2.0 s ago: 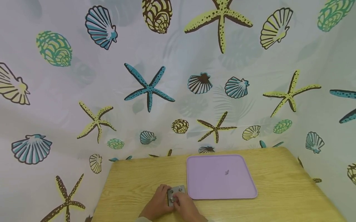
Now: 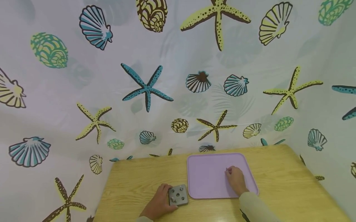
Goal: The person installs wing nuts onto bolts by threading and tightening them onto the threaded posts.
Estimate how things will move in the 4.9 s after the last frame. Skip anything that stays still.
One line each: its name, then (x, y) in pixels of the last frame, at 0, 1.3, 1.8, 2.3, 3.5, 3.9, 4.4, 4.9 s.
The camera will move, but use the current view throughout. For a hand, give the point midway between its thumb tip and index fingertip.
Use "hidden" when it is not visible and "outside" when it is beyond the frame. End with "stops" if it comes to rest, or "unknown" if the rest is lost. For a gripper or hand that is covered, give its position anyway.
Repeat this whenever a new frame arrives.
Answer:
small metal wing nut: (227, 171) (219, 174) (200, 178) (180, 185) stops
right hand: (226, 168) (219, 171) (202, 175) (184, 181) (181, 181) stops

